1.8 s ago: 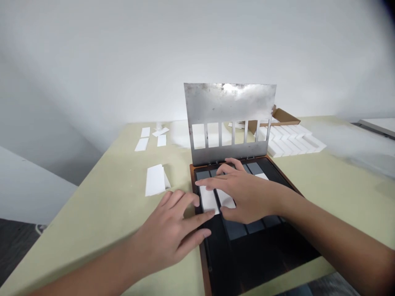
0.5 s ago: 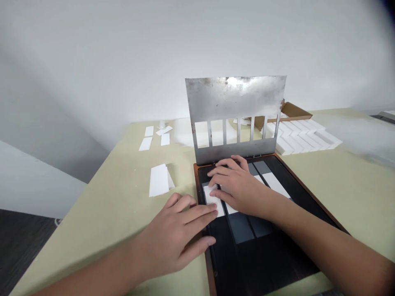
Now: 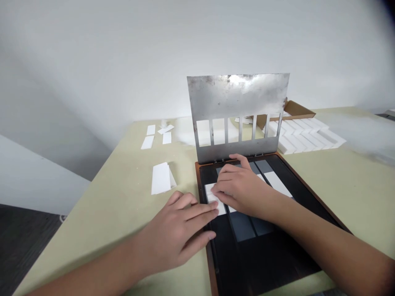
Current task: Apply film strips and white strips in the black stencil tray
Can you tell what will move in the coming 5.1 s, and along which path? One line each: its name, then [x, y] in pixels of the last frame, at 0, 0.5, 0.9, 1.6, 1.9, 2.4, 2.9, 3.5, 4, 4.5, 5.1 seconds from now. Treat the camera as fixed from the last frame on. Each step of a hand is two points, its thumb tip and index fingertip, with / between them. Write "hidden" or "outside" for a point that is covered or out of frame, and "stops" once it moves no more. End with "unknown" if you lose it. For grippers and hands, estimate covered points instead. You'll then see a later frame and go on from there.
white rectangular strip: [232, 202] [232, 202] [232, 202] [232, 202] [232, 202] [233, 195] stops
left hand: [211, 232]/[222, 214] [206, 224]/[219, 213] [206, 223]/[219, 214] [210, 225]/[217, 218] [221, 216]/[222, 218] [239, 286]/[249, 246] [232, 246]/[238, 212] [236, 259]/[245, 219] [231, 254]/[243, 215] [226, 233]/[234, 204] [221, 225]/[233, 203]
right hand: [216, 189]/[221, 197] [219, 192]/[223, 201] [218, 193]/[221, 201] [220, 202]/[236, 215] [237, 190]/[236, 188] [240, 228]/[234, 197] [240, 232]/[236, 198] [236, 197]/[223, 186] [242, 193]/[222, 187] [233, 219]/[219, 183] [225, 197]/[218, 184]

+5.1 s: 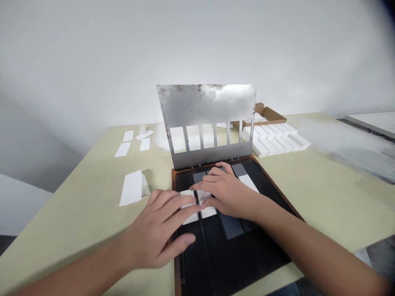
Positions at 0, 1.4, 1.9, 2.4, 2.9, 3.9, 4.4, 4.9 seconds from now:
left hand: [191, 235]/[204, 212] [201, 253]/[214, 217] [199, 238]/[208, 208] [199, 243]/[213, 218] [200, 240]/[210, 216] [194, 231]/[207, 212] [190, 226]/[207, 211] [193, 228]/[208, 213]
right hand: [200, 205]/[194, 192] [210, 193]/[194, 193] [204, 215]/[194, 193] [205, 197]/[193, 192] [202, 190]/[198, 173] [211, 193]/[205, 197] [211, 197]/[207, 199] [211, 197]/[207, 199]

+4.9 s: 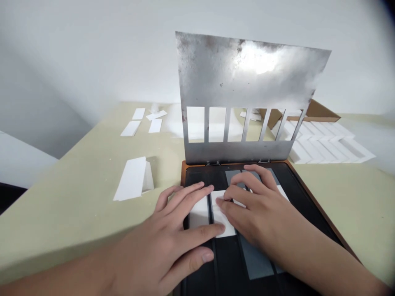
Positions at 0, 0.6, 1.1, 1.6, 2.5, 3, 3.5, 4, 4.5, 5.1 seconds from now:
left hand: [201, 246]/[224, 230] [208, 259]/[230, 236] [234, 240]/[228, 240] [236, 235]/[250, 226] [241, 245]/[249, 233] [253, 268]/[258, 235] [239, 239]/[252, 223] [233, 234]/[248, 216] [251, 261]/[263, 231] [237, 233]/[253, 214]
right hand: [228, 206]/[222, 207] [258, 227]/[258, 237] [259, 206]/[250, 201] [262, 210]/[251, 192] [254, 244]/[244, 204] [256, 203]/[240, 196] [251, 241]/[236, 189] [247, 217]/[234, 194] [253, 203]/[235, 195] [246, 214]/[233, 193]

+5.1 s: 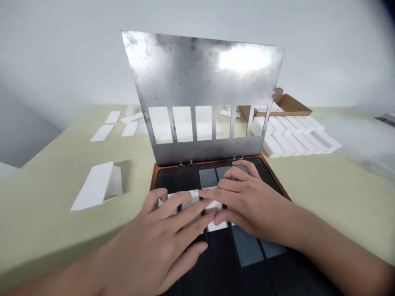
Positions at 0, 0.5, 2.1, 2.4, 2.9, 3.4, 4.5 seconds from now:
left hand: [201, 235]/[219, 214] [211, 252]/[221, 230] [199, 236]/[215, 224] [203, 240]/[217, 224] unknown
right hand: [214, 214]/[202, 194] [220, 203]/[202, 191] [221, 202]/[212, 202] [228, 233]/[225, 225] [252, 210]/[239, 206] [247, 223]/[242, 209] [246, 221]/[229, 189]

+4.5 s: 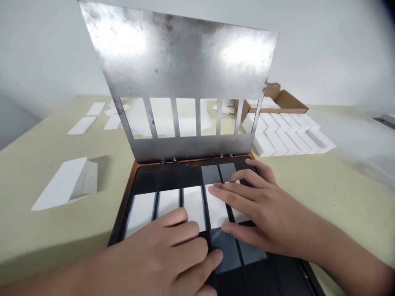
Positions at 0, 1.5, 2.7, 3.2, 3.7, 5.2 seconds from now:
left hand: [219, 288]/[225, 255] [215, 265]/[223, 236] [218, 254]/[222, 227] [205, 231]/[218, 215] [216, 250]/[220, 230] [215, 245]/[220, 221]
right hand: [226, 226]/[211, 192] [225, 271]/[211, 191] [233, 210]/[212, 186] [217, 231]/[211, 186] [219, 207]/[209, 190] [225, 200]/[216, 199]

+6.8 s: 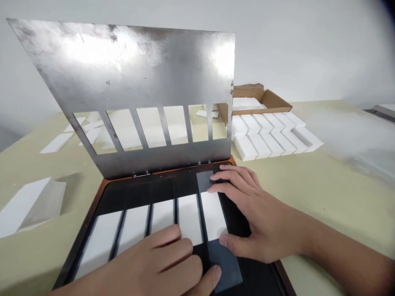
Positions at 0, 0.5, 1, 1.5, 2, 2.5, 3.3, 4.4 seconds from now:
left hand: [198, 287]/[217, 271] [204, 295]/[222, 272] outside/[220, 275] outside/[221, 275] outside/[223, 272] outside/[223, 272] outside/[221, 275] outside/[224, 282]
right hand: [225, 238]/[212, 198] [225, 242]/[212, 196] [225, 241]/[213, 196] [226, 245]/[210, 202] [227, 239]/[209, 204] [226, 240]/[210, 205] [222, 238]/[208, 206] [217, 227]/[207, 205]

